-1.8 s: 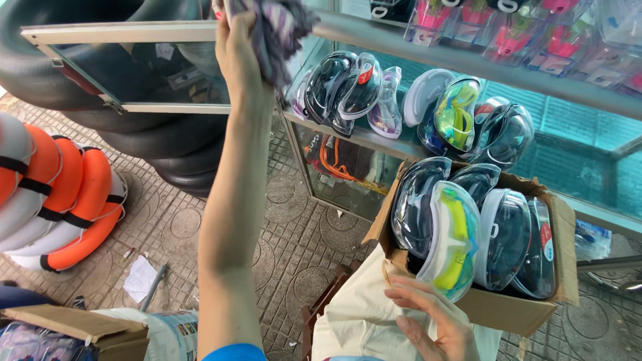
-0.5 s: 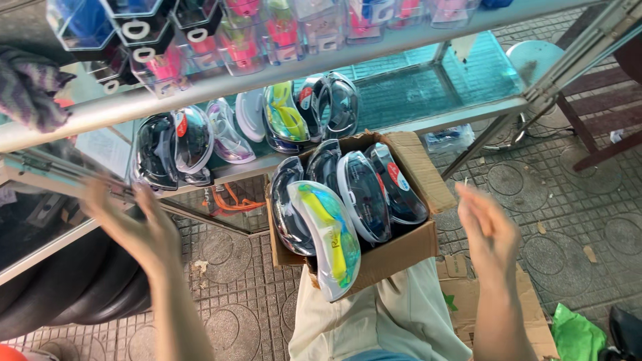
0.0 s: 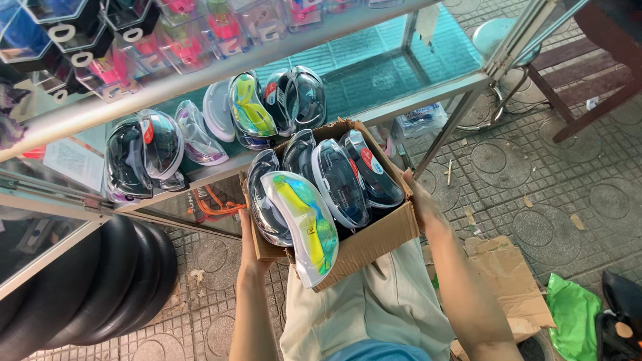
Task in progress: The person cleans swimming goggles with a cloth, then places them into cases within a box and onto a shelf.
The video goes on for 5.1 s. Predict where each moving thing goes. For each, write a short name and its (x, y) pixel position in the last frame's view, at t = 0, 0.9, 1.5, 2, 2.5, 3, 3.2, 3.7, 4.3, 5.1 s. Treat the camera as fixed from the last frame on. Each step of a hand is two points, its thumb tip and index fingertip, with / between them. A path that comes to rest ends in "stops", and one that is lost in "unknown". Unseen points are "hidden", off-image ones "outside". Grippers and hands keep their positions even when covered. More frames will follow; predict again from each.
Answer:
open cardboard box of goggle cases: (333, 206) (351, 215) (347, 202) (342, 205) (342, 205) (346, 214) (354, 220) (384, 207) (373, 181) (369, 176)
clear case with yellow-green goggles: (303, 226) (303, 226) (305, 250) (359, 209) (486, 147) (425, 158) (436, 169) (486, 140) (461, 43) (424, 58)
left hand: (240, 211)/(270, 200) (273, 222)/(289, 214) (285, 237)/(263, 214) (356, 229)/(339, 193) (224, 211)/(241, 198) (273, 199)/(297, 193) (283, 205)/(304, 199) (299, 211)/(318, 206) (300, 198)/(315, 194) (316, 219)/(324, 208)
right hand: (412, 173)/(389, 169) (370, 274)/(381, 233) (336, 300)/(340, 246) (393, 281)/(414, 217) (492, 202)/(500, 168) (444, 197)/(449, 172) (454, 207)/(463, 181) (506, 184)/(511, 157) (481, 81)/(478, 70) (443, 79)/(435, 64)

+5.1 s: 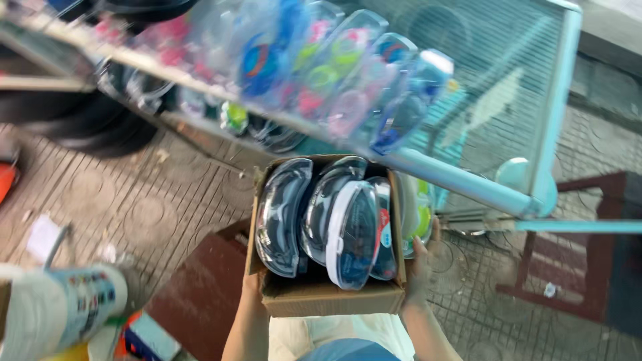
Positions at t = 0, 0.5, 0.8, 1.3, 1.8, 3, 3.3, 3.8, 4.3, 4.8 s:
open cardboard box of goggle cases: (327, 236) (264, 310) outside outside outside outside stops
clear case with yellow-green goggles: (416, 216) (244, 287) outside outside outside (303, 323) (387, 240) (415, 192) (432, 165) (446, 185)
left hand: (262, 230)/(278, 225) (216, 322)/(229, 310) outside outside outside (343, 287)/(325, 252) (412, 229)/(417, 211) (422, 217)/(427, 203) (421, 218)/(427, 196) (399, 233)/(398, 215)
right hand: (417, 241)/(434, 219) (323, 281)/(335, 244) (255, 327)/(262, 288) outside/(232, 326) (217, 353)/(230, 318) (376, 303)/(394, 263) (408, 250)/(441, 227) (443, 177)/(452, 171) (463, 147)/(469, 150) (410, 206)/(424, 195)

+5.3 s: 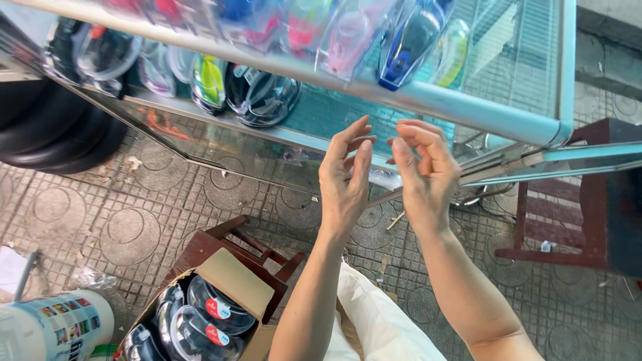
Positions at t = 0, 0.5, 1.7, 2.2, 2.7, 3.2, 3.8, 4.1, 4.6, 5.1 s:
blue and clear goggle case: (413, 42) (414, 27) (342, 127) (331, 91) (333, 64) (320, 62) (301, 60) (301, 60) hidden hidden
clear case with dark goggles: (269, 98) (269, 98) (269, 98) (269, 98) (269, 98) (269, 98) (247, 89) (278, 96) (406, 104) (414, 84)
left hand: (369, 144)/(363, 118) (385, 94)/(376, 64) (339, 167)/(324, 149) (342, 105)/(316, 95) (349, 81)/(332, 65) (318, 97)/(304, 75) (246, 114)/(212, 86) (297, 122)/(254, 105) (401, 124)/(383, 98) (391, 134)/(383, 112)
right hand: (397, 144)/(400, 134) (373, 63)/(431, 7) (338, 176)/(360, 137) (330, 104)/(346, 84) (340, 59)/(354, 55) unknown

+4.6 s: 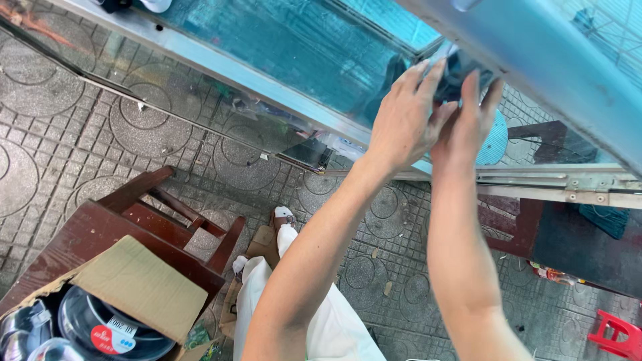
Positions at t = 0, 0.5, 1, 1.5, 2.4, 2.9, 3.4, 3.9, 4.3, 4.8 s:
clear case with dark goggles: (456, 75) (435, 45) (443, 28) (457, 51) stops
clear case with black goggles: outside outside outside outside outside outside outside (264, 210) (433, 130) (401, 160)
left hand: (449, 104)/(434, 60) (426, 112)/(422, 80) (411, 116)/(408, 89) (311, 218)/(300, 193) outside outside outside (258, 253)/(241, 227) (425, 188)/(382, 138) (378, 161)/(380, 114)
right hand: (470, 79)/(484, 63) (449, 25)/(455, 19) (443, 24)/(457, 12) (341, 112)/(349, 84) outside/(126, 338) outside/(130, 340) (153, 351)/(134, 332) (293, 267)/(298, 217) (440, 185)/(449, 147) (424, 181)/(442, 115)

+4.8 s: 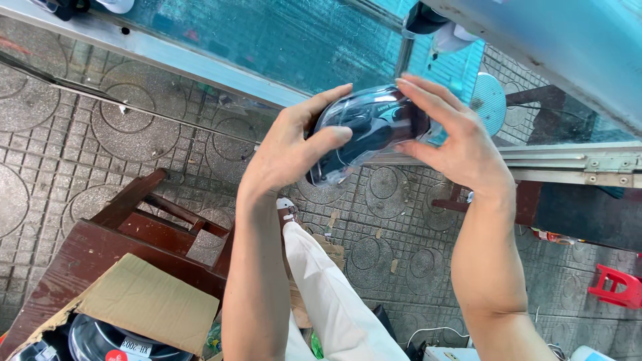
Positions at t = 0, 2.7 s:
clear case with black goggles: (366, 130) outside
left hand: (343, 134)/(344, 84) (394, 114)/(391, 77)
right hand: (398, 152)/(407, 77) outside

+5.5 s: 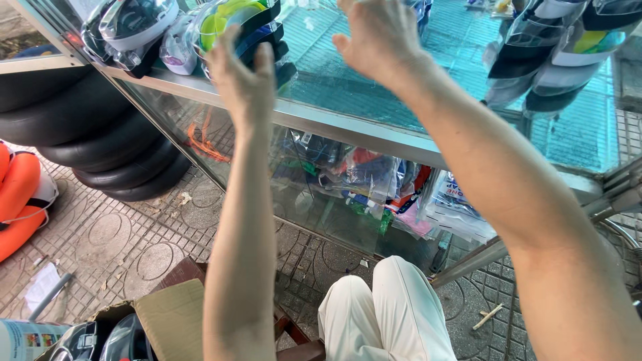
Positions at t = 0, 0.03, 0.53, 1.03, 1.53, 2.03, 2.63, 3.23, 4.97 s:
blue and clear goggle case: (421, 15) (421, 15) outside (472, 14) hidden hidden hidden hidden hidden
white-rimmed goggle case with red sticker: outside outside outside outside outside outside outside outside (413, 51)
dark goggle case with red sticker: (128, 343) (128, 343) (128, 343) (128, 343) (128, 343) (128, 343) outside outside outside
left hand: (265, 46)/(234, 26) (259, 45)/(226, 25) (239, 51)/(192, 25) (247, 50)/(218, 22) (322, 163)/(308, 132) (130, 313)/(107, 268) outside outside (410, 8)/(404, 24)
right hand: (332, 36)/(342, 1) (333, 38)/(341, 3) (380, 31)/outside (436, 12)/(436, 3) (413, 32)/(415, 22) unknown

